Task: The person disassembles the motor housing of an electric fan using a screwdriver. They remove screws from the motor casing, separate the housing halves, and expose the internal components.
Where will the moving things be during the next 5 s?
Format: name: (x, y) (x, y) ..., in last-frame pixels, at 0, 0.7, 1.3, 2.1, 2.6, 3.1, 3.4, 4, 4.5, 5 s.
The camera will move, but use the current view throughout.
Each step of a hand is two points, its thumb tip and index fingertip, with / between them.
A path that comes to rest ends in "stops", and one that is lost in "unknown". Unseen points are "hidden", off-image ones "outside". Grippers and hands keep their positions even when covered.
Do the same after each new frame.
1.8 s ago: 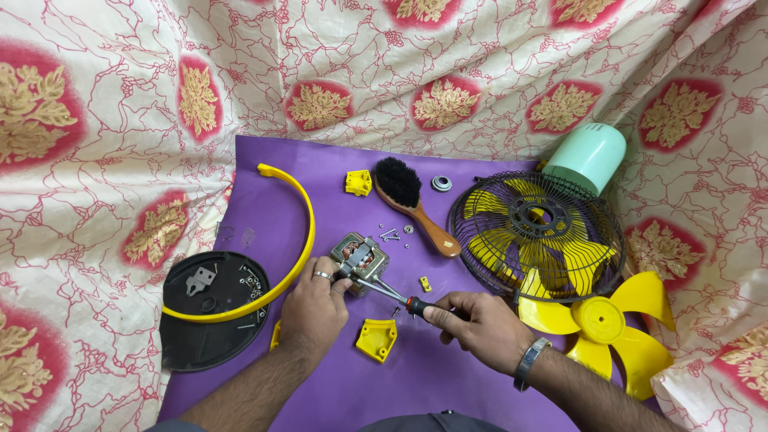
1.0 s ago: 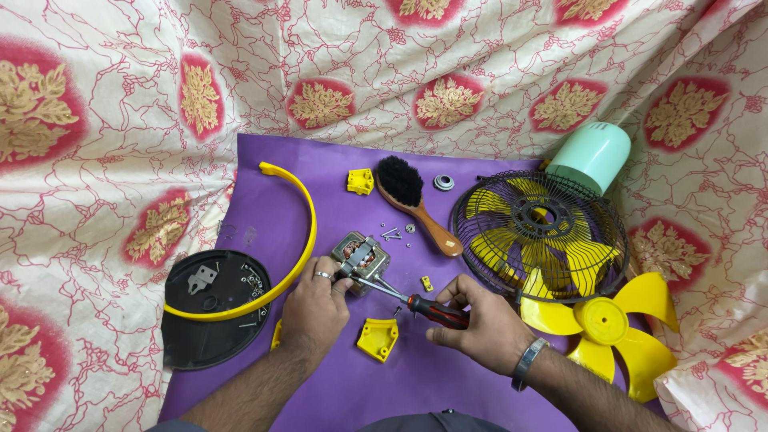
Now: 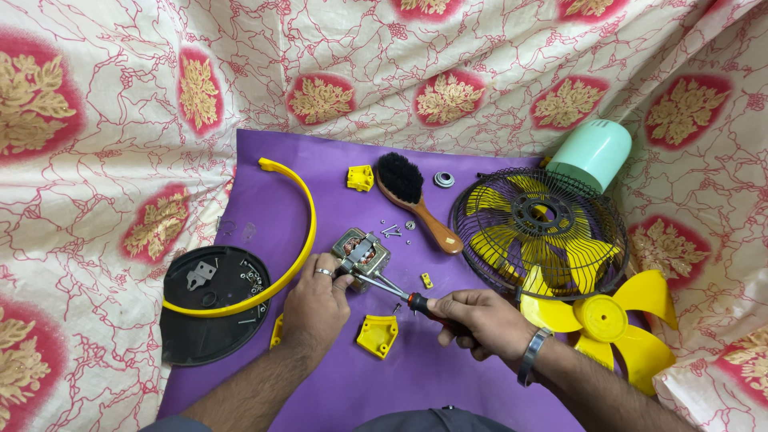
left hand: (345, 277)/(337, 269) (346, 276)/(338, 268) (346, 276)/(338, 269) (348, 277)/(337, 269) (349, 281)/(339, 263) (350, 276)/(336, 264) (350, 275)/(337, 264) (351, 278)/(337, 265) (351, 277)/(341, 268) (350, 280)/(342, 233)
right hand: (431, 306)/(435, 321) (427, 312)/(436, 312) (420, 326)/(435, 313) (428, 317)/(438, 325) (426, 330)/(441, 311) (427, 330)/(441, 314) (432, 309)/(436, 322) (425, 320)/(431, 320) (428, 311)/(433, 317) (424, 327)/(444, 313)

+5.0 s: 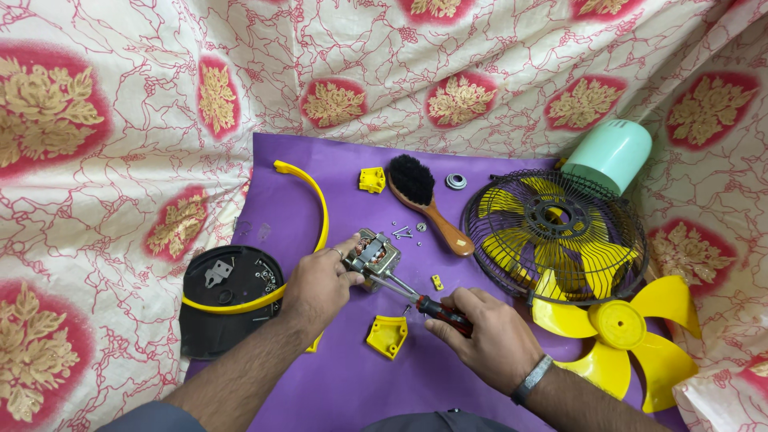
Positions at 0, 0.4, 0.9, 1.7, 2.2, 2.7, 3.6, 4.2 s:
red and black screwdriver: (424, 304) (419, 304) (426, 296) (425, 295) (439, 284) (433, 279) (438, 292) (451, 279)
metal fan motor: (372, 256) (370, 251) (368, 249) (371, 251) (376, 248) (376, 240) (369, 247) (361, 246)
left hand: (358, 279)/(352, 232) (361, 277)/(359, 245) (360, 266)/(348, 259) (358, 285)/(368, 215) (371, 267)/(377, 227) (370, 261)/(373, 219) (364, 269)/(368, 224) (366, 264)/(356, 218)
right hand: (430, 328)/(451, 314) (425, 307)/(440, 322) (433, 320)/(448, 305) (428, 319)/(440, 300) (446, 303)/(456, 287) (440, 294)/(446, 291) (451, 295)/(454, 309) (458, 294)/(457, 274)

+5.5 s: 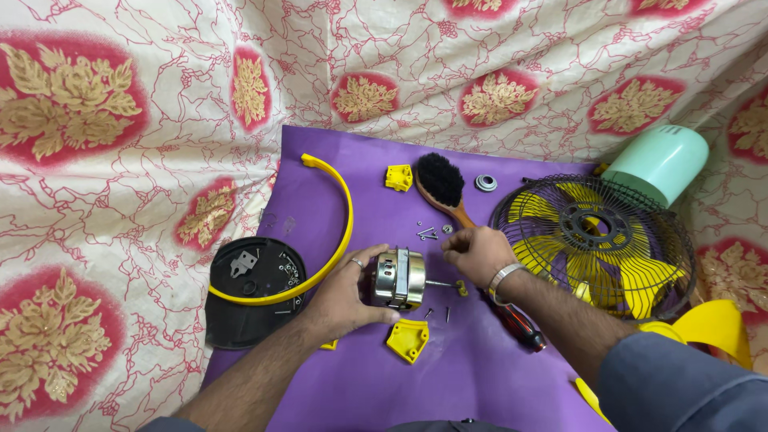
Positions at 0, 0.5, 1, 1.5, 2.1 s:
metal fan motor: (400, 280) (402, 269) (399, 267) (397, 271) (394, 264)
long silver screw: (426, 230) (421, 232) hidden hidden (418, 279)
left hand: (393, 319)/(388, 246) (397, 273)/(386, 246) (395, 276)/(383, 247) (378, 279)/(361, 251) (418, 286)/(422, 265)
right hand: (448, 255)/(447, 247) (427, 238)/(430, 235) (413, 244)/(421, 241) (429, 248)/(432, 242) (425, 275)/(417, 280)

